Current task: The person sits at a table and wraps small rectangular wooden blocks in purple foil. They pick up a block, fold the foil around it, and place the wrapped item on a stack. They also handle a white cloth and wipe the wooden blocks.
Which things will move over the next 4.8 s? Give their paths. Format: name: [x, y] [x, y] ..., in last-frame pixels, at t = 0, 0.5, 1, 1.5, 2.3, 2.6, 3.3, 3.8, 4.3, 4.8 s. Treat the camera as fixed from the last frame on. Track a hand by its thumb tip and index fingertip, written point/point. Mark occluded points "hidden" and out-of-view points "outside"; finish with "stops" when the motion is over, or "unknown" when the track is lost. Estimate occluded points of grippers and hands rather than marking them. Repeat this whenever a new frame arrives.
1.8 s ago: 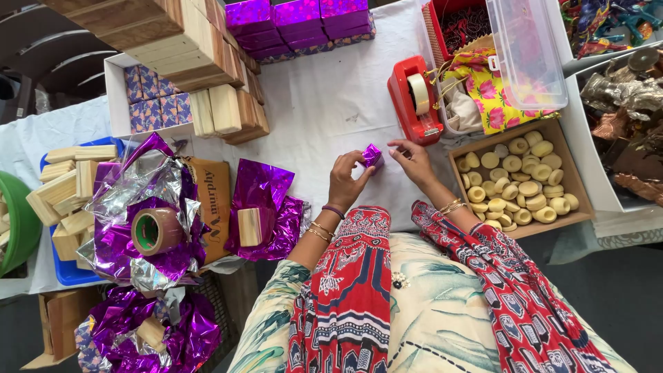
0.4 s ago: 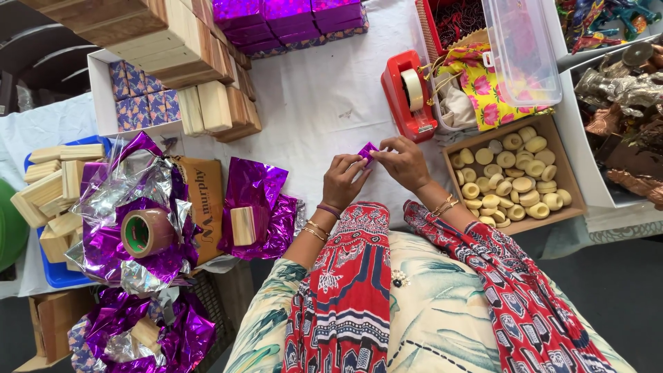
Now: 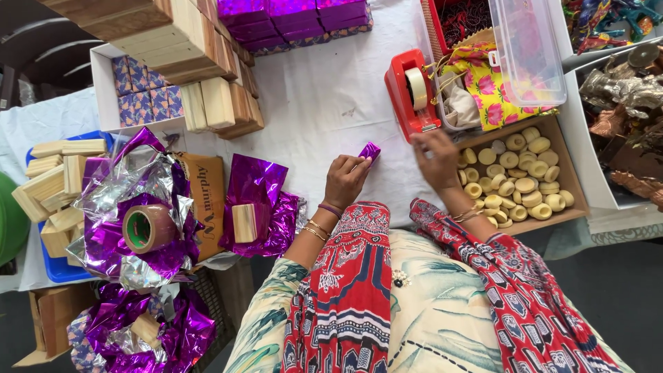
left hand: [369, 168]/[370, 159] [371, 168]/[372, 159] [369, 167]/[370, 157] [370, 166]/[370, 157] [371, 167]/[367, 149] [372, 167]/[368, 149] [373, 168]/[368, 149] [371, 167]/[368, 149] [371, 167]/[367, 150] [372, 159]/[358, 129]
right hand: [413, 139]/[413, 135] [430, 119]/[435, 115] [431, 125]/[434, 121] [430, 129]/[444, 118] [379, 150]/[382, 146] [373, 148]/[386, 130] [376, 151]/[390, 142] [387, 149]/[395, 156] [373, 159]/[391, 168] [384, 175]/[392, 161]

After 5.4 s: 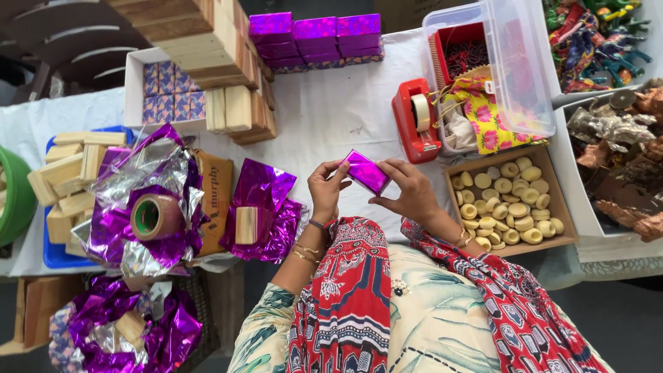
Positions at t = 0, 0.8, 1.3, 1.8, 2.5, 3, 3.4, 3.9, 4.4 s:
purple foil-wrapped block: [366, 172] [318, 171] [325, 30] [302, 27] stops
left hand: [345, 164]/[345, 162] [312, 170]/[301, 152] [272, 190]/[271, 181] [260, 192]/[260, 183] [242, 170]/[238, 158] [269, 226]/[269, 215] [288, 236]/[289, 235] [264, 254]/[271, 256] [176, 295]/[187, 292]
right hand: [370, 200]/[379, 161] [333, 187]/[335, 156] [333, 50]/[338, 21] [312, 46]/[319, 7] [298, 123]/[269, 126] [286, 205]/[278, 191] [320, 235]/[297, 214] [309, 241]/[298, 235] [232, 125]/[238, 141]

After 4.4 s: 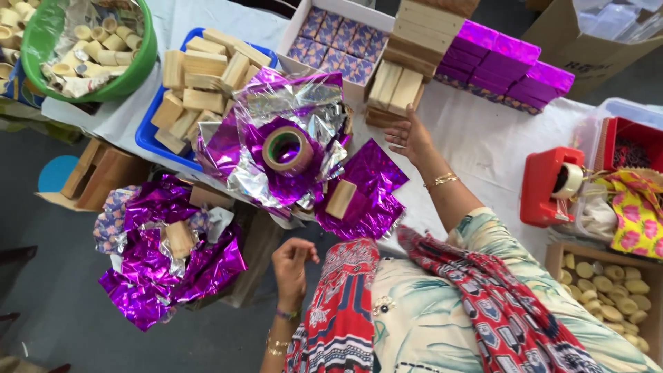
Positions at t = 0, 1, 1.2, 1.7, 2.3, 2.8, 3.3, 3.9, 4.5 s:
pale wooden block: [405, 91] [405, 91] [405, 91] [405, 91] [443, 136] [474, 173] [470, 159] [422, 187] [399, 139]
white cloth: [598, 216] [598, 216] [598, 216] [626, 209] [461, 167] [499, 137] [504, 147] [442, 141] [415, 151]
left hand: [303, 244]/[311, 246] [409, 209]/[409, 216] [438, 199]/[441, 210] [445, 193]/[443, 211] [414, 197]/[415, 204] [502, 176]/[492, 154] [484, 157]/[493, 154] [420, 162]/[429, 153] [397, 133]/[421, 138]
right hand: [407, 107]/[390, 123] [524, 207]/[524, 206] [574, 213]/[580, 210] [640, 219]/[639, 225] [466, 174]/[481, 155] [524, 142]/[508, 139] [513, 166]/[525, 137] [448, 166]/[459, 135] [413, 192]/[419, 159]

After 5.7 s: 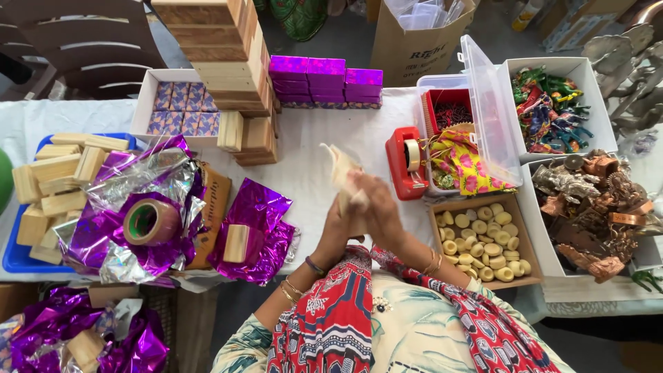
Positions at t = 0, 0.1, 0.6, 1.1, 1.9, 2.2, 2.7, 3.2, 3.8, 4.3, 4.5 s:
pale wooden block: [354, 216] [352, 188] [343, 188] [369, 190] [341, 187] [331, 185] [324, 203] [320, 170] [315, 186] [306, 179] [303, 176]
white cloth: [346, 176] [332, 206] [333, 211] [351, 198] [367, 232] [336, 216] [307, 171] [282, 171] [309, 152] [297, 154] [310, 174]
left hand: [360, 210]/[360, 200] [354, 215]/[356, 202] [331, 208]/[347, 200] [348, 210]/[361, 202] [356, 217]/[355, 197] [319, 199]/[337, 194] [301, 186]/[324, 183] [291, 184]/[305, 176] [300, 176]/[311, 164] [301, 173]/[315, 163] [311, 182]/[318, 169]
right hand: [364, 200]/[362, 176] [352, 224]/[341, 203] [354, 238]/[339, 212] [367, 231]/[353, 208] [350, 191]/[338, 174] [349, 229]/[350, 192] [320, 200]/[318, 180] [292, 200]/[284, 180] [308, 166]/[303, 153] stops

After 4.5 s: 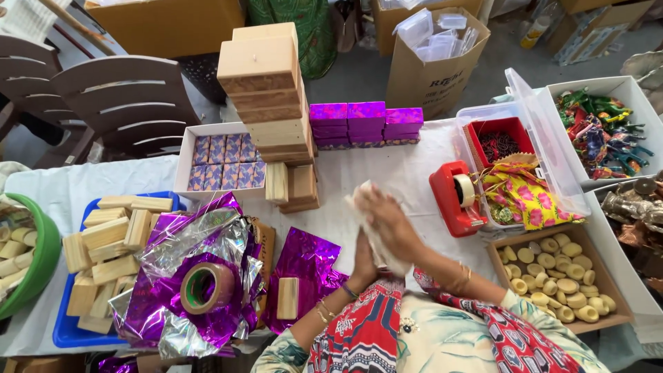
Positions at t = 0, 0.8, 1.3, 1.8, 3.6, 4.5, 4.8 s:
pale wooden block: [361, 227] [346, 216] [349, 224] [351, 227] [363, 226] [367, 225] [368, 225]
white cloth: [375, 226] [364, 259] [362, 264] [362, 278] [379, 255] [387, 238] [387, 254]
left hand: [372, 232]/[375, 217] [339, 226]/[355, 223] [342, 238]/[357, 228] [341, 243]/[356, 231] [360, 237]/[374, 229] [388, 249]/[389, 241] [367, 228]/[379, 219]
right hand: [370, 223]/[359, 205] [362, 237]/[354, 213] [358, 247]/[348, 223] [359, 260]/[346, 236] [376, 222]/[368, 200] [381, 217]/[370, 205] [387, 225]/[378, 206]

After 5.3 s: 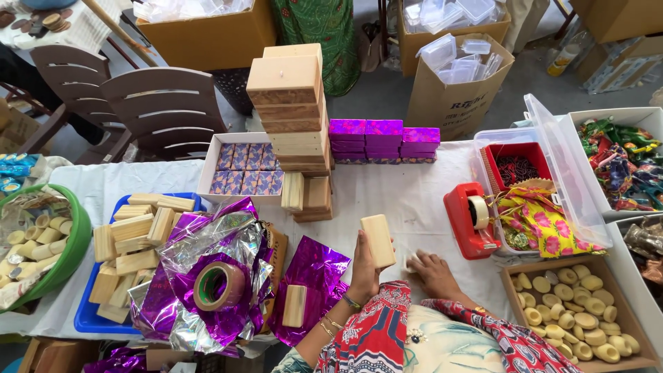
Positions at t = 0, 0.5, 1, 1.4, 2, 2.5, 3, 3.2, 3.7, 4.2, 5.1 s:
pale wooden block: [378, 240] [393, 261] [395, 254] [388, 252] [392, 251] [397, 251] [397, 254] [397, 255] [394, 249] [394, 253] [396, 242]
white cloth: [410, 263] [384, 239] [386, 220] [381, 229] [379, 215] [386, 214] [375, 240] [389, 216] [389, 209] [382, 214] [392, 214]
left hand: [363, 232]/[378, 228] [372, 240]/[392, 235] [369, 234]/[387, 224] [383, 234]/[385, 222] [371, 233]/[393, 226] [371, 236]/[401, 237] [369, 232]/[389, 219] [370, 234]/[403, 239] [379, 238]/[387, 218] [379, 238]/[387, 219] [387, 247]/[383, 215]
right hand: [410, 276]/[408, 255] [388, 242]/[386, 228] [386, 227]/[379, 201] [383, 237]/[372, 216] [383, 224]/[376, 203] [387, 215]/[380, 195] [374, 237]/[366, 215] [392, 217]/[385, 199] [389, 219]/[383, 195] [386, 227]/[379, 201] [393, 223]/[392, 195]

